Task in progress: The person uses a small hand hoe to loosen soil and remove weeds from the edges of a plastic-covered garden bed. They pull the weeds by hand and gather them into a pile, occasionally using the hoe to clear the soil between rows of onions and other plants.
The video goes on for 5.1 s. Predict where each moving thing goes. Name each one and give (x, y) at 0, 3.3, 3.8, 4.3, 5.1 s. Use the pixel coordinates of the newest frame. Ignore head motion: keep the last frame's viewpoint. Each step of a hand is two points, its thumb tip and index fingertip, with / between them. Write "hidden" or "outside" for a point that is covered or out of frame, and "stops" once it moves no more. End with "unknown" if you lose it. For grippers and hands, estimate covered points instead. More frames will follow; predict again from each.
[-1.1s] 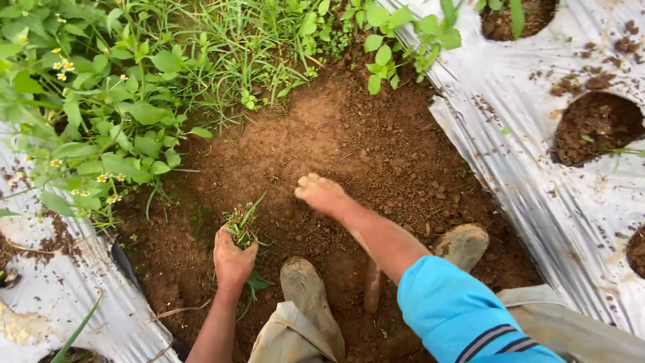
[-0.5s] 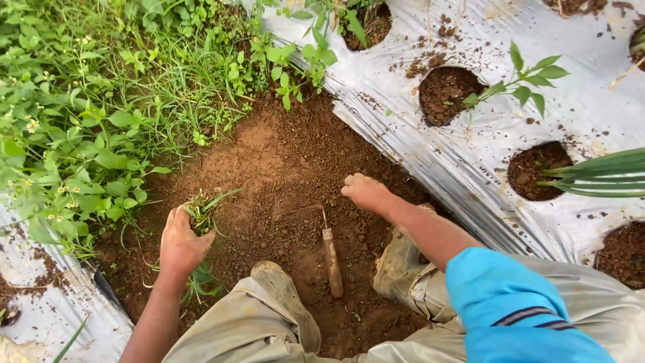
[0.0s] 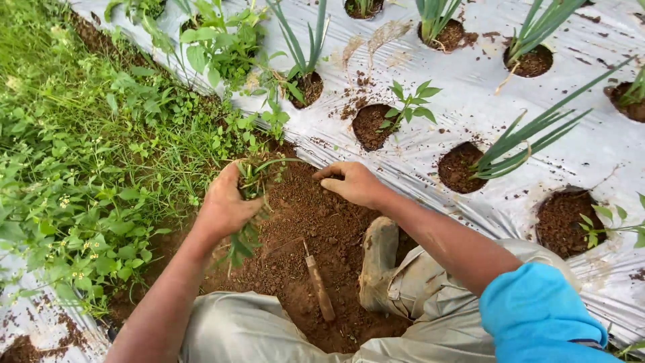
small hand hoe with wooden handle: (311, 266) (269, 242) (234, 193) (249, 187) (235, 187)
right hand: (323, 181)/(316, 176) (269, 270)/(279, 262) (231, 210)/(237, 211) (242, 199)/(244, 198) (227, 207)/(245, 200)

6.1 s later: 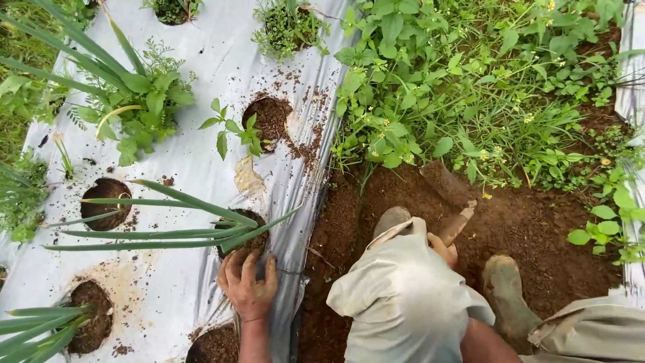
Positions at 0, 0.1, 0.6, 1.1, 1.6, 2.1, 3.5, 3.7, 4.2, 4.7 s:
small hand hoe with wooden handle: (461, 220) (466, 213) (475, 193) stops
bunch of leafy flowering weeds with roots: (391, 139) (391, 139) (391, 139) (376, 142) (380, 137) (381, 132) (384, 131) (377, 150) (386, 140) (387, 151)
left hand: (271, 258)/(257, 254) (271, 258)/(257, 255) (329, 200)/(328, 185) (330, 198)/(323, 180) (330, 198)/(323, 181) (331, 198)/(326, 181) stops
right hand: (427, 243)/(423, 239) (436, 226)/(445, 232) (366, 180)/(367, 171) (345, 160)/(349, 150) (349, 152)/(353, 144) (342, 145)/(346, 138) (357, 137)/(346, 129) (334, 179)/(356, 177) (354, 157)/(376, 157) (358, 181)/(365, 188)

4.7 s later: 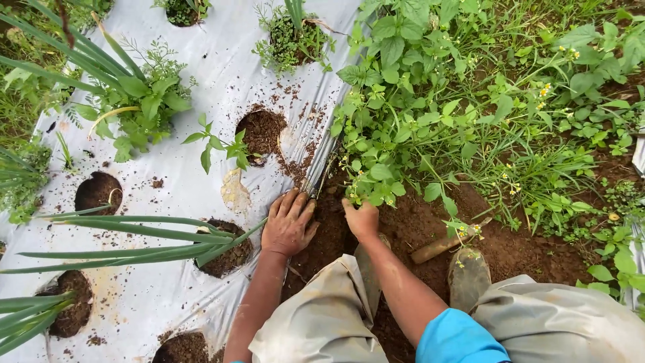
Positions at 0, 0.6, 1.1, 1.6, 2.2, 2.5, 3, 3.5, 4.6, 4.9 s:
bunch of leafy flowering weeds with roots: (378, 176) (392, 170) (385, 171) (383, 167) (381, 171) (368, 178) (378, 169) (370, 172) (395, 153) (400, 146)
right hand: (348, 201)/(355, 208) (362, 183)/(375, 185) (357, 198)/(368, 197) (350, 197)/(361, 191) (343, 210)/(352, 200) (334, 213)/(344, 194) (347, 193)/(358, 186) (335, 198)/(346, 212) (403, 156)/(393, 146) (366, 151)/(377, 138)

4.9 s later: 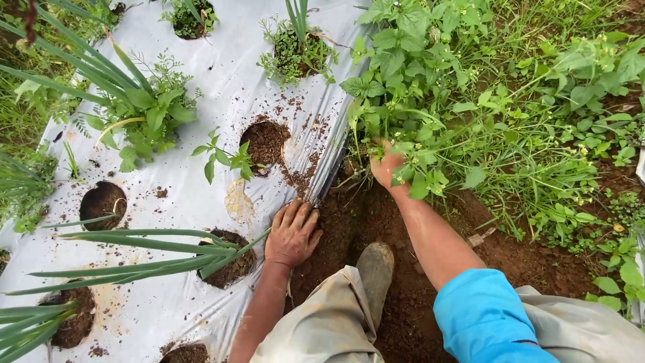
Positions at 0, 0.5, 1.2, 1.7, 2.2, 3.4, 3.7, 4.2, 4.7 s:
bunch of leafy flowering weeds with roots: (405, 156) (387, 168) (413, 145) (388, 166) (397, 166) (413, 162) (401, 160) (412, 156) (411, 151)
right hand: (371, 162)/(382, 149) (352, 160)/(358, 140) (377, 150)/(379, 138) (353, 167)/(354, 163) (362, 166)/(366, 161) (381, 173)/(380, 156) (362, 176)/(364, 158) (382, 155)/(381, 144) (382, 158)/(378, 149)

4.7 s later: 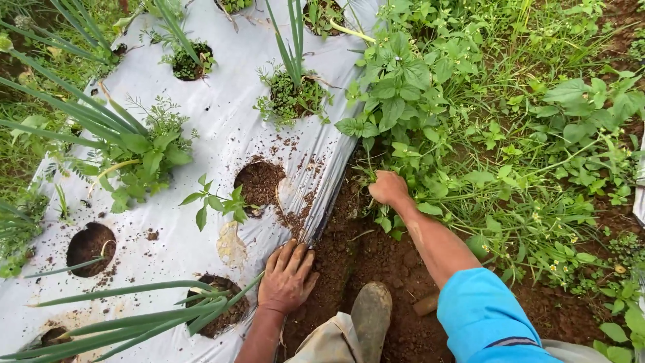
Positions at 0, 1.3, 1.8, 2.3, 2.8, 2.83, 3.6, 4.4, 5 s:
bunch of leafy flowering weeds with roots: (408, 186) (391, 172) (418, 162) (406, 194) (374, 215) (370, 217) (415, 202) (397, 220) (404, 217)
left hand: (319, 275)/(314, 252) (316, 276)/(312, 253) (317, 275)/(313, 251) (317, 275)/(313, 252) (317, 274)/(312, 250) (317, 274)/(312, 251) (329, 251)/(321, 223) stops
right hand: (379, 192)/(375, 182) (350, 172)/(359, 173) (399, 156)/(404, 138) (376, 211)/(370, 186) (357, 229)/(349, 209) (366, 230)/(346, 211) (393, 203)/(388, 193) (383, 223)/(386, 205) (402, 223)/(410, 208)

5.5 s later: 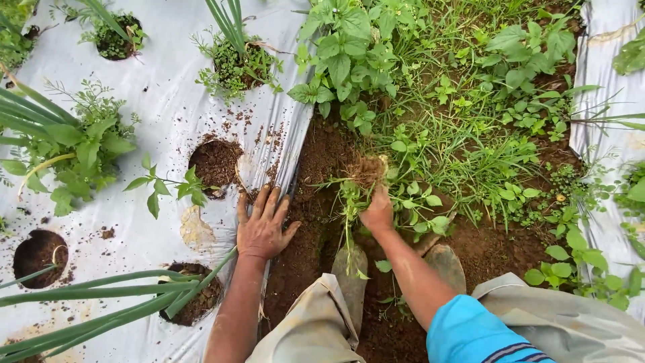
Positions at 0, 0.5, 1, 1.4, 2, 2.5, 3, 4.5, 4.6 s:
bunch of leafy flowering weeds with roots: (371, 190) (382, 153) (403, 132) (399, 134) (479, 96) (619, 132) outside outside outside
left hand: (297, 216)/(286, 190) (363, 218)/(326, 139) (453, 156)/(429, 141) (401, 138)/(376, 133) (465, 110)/(430, 93) outside/(524, 118) outside outside outside
right hand: (368, 206)/(371, 191) (384, 169)/(378, 148) (392, 165)/(396, 136) (417, 172)/(417, 122) (478, 149)/(516, 92) (593, 215)/(630, 162) outside outside outside

